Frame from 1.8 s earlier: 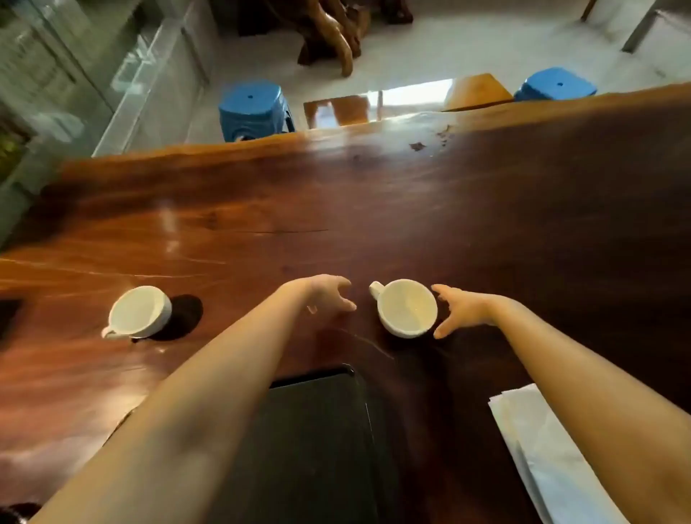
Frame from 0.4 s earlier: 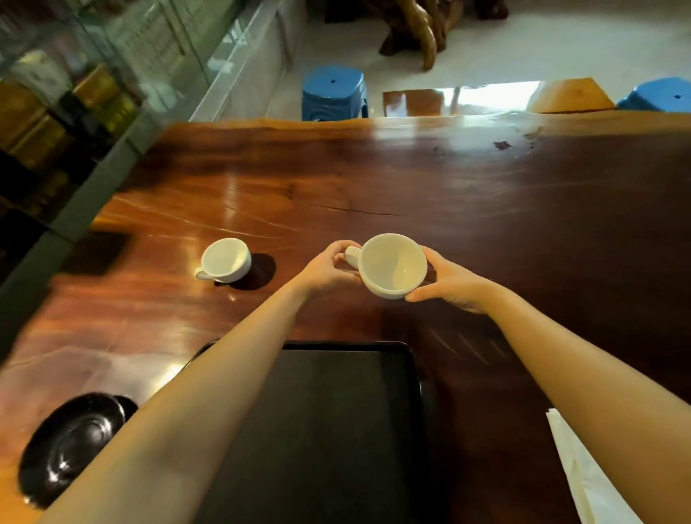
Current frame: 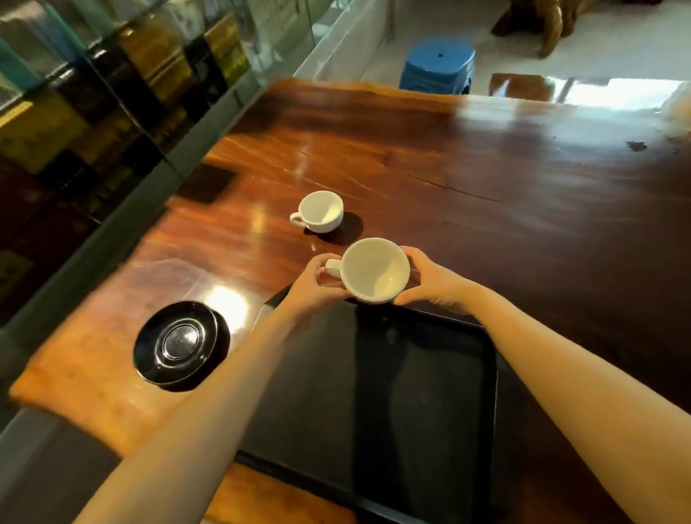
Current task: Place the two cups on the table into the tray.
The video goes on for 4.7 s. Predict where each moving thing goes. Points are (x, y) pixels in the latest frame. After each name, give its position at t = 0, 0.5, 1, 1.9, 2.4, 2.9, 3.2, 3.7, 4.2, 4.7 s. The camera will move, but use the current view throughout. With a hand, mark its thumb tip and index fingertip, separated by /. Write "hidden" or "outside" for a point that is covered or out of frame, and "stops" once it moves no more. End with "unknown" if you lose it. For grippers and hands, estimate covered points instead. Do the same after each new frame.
large white cup: (375, 270) (322, 322) stops
small white cup: (321, 212) (321, 212) (321, 212) (321, 212) (317, 208) (341, 202) (374, 209) (438, 257) (438, 338) (443, 358)
left hand: (359, 296)/(346, 262) (303, 351)/(293, 321) (295, 349)/(284, 316) (282, 234)/(284, 226) (304, 228)/(311, 205) (332, 224)/(338, 198) (363, 234)/(370, 201) (425, 290)/(429, 241) (424, 370)/(428, 319) (434, 390)/(429, 343)
right hand: (389, 301)/(388, 252) (342, 353)/(331, 302) (345, 348)/(331, 300) (332, 250)/(343, 223) (321, 223)/(322, 198) (345, 227)/(342, 197) (380, 242)/(374, 203) (443, 301)/(452, 241) (442, 382)/(456, 324) (449, 398)/(462, 340)

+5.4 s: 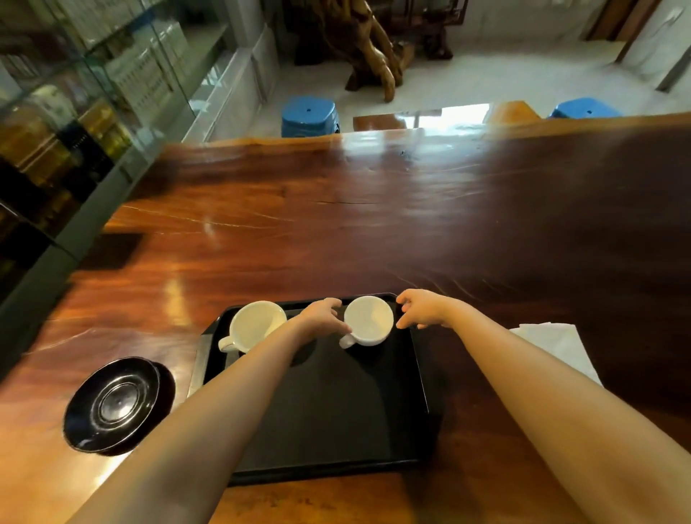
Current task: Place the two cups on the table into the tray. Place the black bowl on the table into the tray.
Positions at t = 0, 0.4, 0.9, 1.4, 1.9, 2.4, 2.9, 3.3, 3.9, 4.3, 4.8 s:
shallow black bowl: (112, 404) (112, 404) (112, 404) (112, 404) (114, 402) (118, 400) (96, 353) (159, 332) (335, 407) (370, 432) (371, 405)
left hand: (354, 330)/(339, 301) (324, 295)/(318, 279) (195, 310)/(195, 295) (32, 381)/(44, 369) (76, 416)/(75, 402) (84, 424)/(89, 399) (58, 374)/(71, 344) (121, 341)/(137, 310) (293, 411)/(300, 377) (332, 432)/(333, 398) (337, 408)/(332, 378)
right hand: (399, 325)/(396, 299) (395, 289)/(386, 268) (278, 288)/(280, 270) (128, 349)/(137, 325) (149, 381)/(152, 360) (154, 367)/(148, 355) (149, 327)/(140, 309) (212, 322)/(203, 292) (386, 404)/(370, 369) (420, 428)/(400, 399) (411, 390)/(399, 363)

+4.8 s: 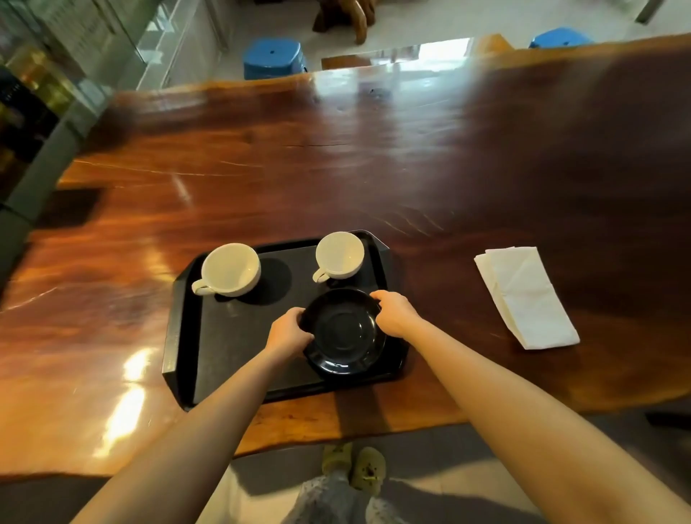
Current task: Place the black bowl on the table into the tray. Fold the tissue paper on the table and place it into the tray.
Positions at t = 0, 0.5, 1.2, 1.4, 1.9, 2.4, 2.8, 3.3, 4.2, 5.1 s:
white tissue paper: (526, 297) (526, 297) (526, 297) (526, 297) (526, 297) (522, 301) (515, 303) (510, 304) (540, 190) (491, 281)
left hand: (313, 337)/(307, 312) (306, 327)/(303, 308) (324, 236)/(326, 224) (371, 235)/(375, 224) (479, 280)/(477, 272) (509, 304)/(498, 296) (496, 306)/(492, 303) (477, 274)/(468, 266) (540, 181)/(537, 172) (489, 330)/(488, 296)
right hand: (382, 315)/(370, 293) (366, 308)/(365, 281) (407, 265)/(416, 242) (443, 267)/(451, 246) (556, 271)/(556, 261) (542, 281)/(539, 274) (535, 280)/(528, 273) (533, 277)/(527, 271) (563, 177)/(563, 168) (521, 320)/(492, 276)

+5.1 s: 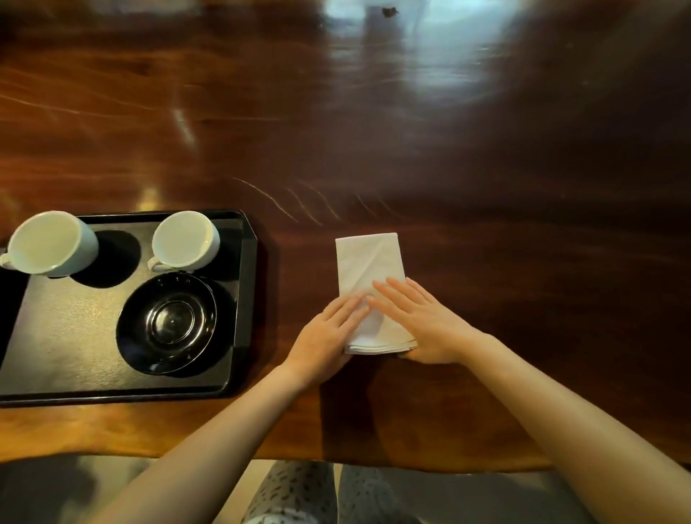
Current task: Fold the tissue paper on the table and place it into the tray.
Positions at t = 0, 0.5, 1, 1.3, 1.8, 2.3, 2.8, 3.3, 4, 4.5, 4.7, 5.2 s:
white tissue paper: (373, 293) (372, 287) (372, 263) (370, 260) (373, 268) (366, 275) (371, 275) (374, 277) (378, 277) (372, 270) (369, 268) (378, 301)
left hand: (355, 351)/(365, 311) (360, 333)/(364, 289) (347, 248)/(346, 264) (338, 237)/(336, 248) (346, 247)/(334, 237) (357, 259)/(354, 234) (356, 258)/(350, 229) (365, 266)/(355, 235) (366, 268)/(358, 237) (365, 297)/(376, 281) (378, 280)/(395, 270) (374, 253)/(384, 264)
right hand: (394, 346)/(369, 289) (396, 334)/(376, 292) (396, 259)/(402, 282) (400, 251)/(397, 264) (400, 265)/(402, 263) (364, 264)/(366, 233) (368, 298)/(378, 242) (374, 309)/(378, 250) (392, 302)/(390, 311) (392, 293)/(383, 282) (388, 282)/(385, 278) (378, 252)/(379, 267)

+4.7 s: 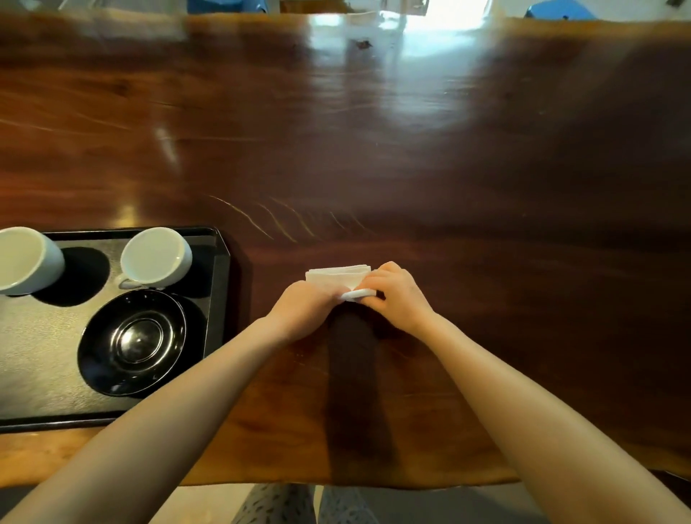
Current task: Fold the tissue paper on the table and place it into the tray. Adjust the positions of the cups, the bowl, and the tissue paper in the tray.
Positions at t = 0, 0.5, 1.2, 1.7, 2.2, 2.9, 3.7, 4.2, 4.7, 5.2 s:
small white cup: (155, 258) (155, 258) (155, 258) (155, 258) (155, 258) (155, 258) (155, 258) (155, 258) (152, 256) (135, 256)
white tissue paper: (340, 282) (347, 314) (342, 304) (226, 274) outside (0, 353) stops
left hand: (348, 293)/(366, 284) (343, 267)/(353, 278) (313, 267)/(318, 278) (184, 235)/(202, 247) outside (6, 362)/outside outside outside (116, 293)/(132, 265) (100, 264)/(104, 246)
right hand: (359, 296)/(357, 292) (348, 267)/(349, 281) (371, 251)/(361, 280) (248, 203)/(264, 231) outside/(28, 274) (42, 339)/(53, 325) outside/(42, 241) (35, 292)/(76, 242) (150, 283)/(174, 236) (118, 285)/(162, 242)

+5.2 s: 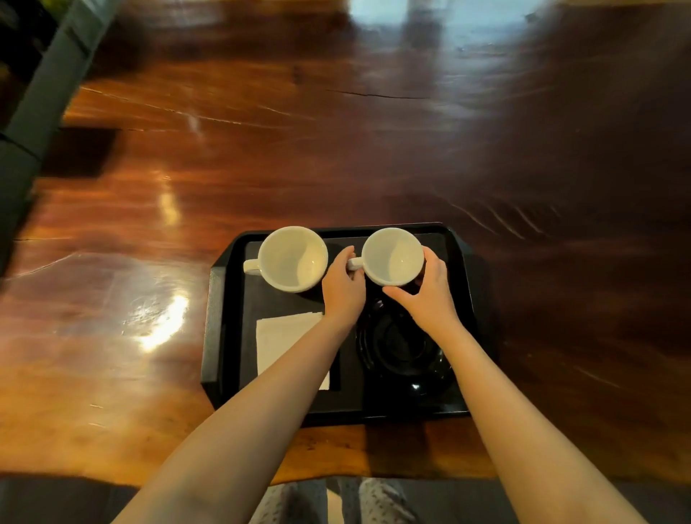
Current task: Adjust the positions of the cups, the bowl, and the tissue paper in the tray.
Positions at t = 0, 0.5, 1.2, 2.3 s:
left hand: (360, 266)/(350, 247) (366, 293)/(336, 264) (349, 344)/(348, 316) (290, 368)/(283, 325)
right hand: (385, 287)/(418, 243) (389, 286)/(420, 247) (434, 312)/(424, 298) (307, 383)/(309, 335)

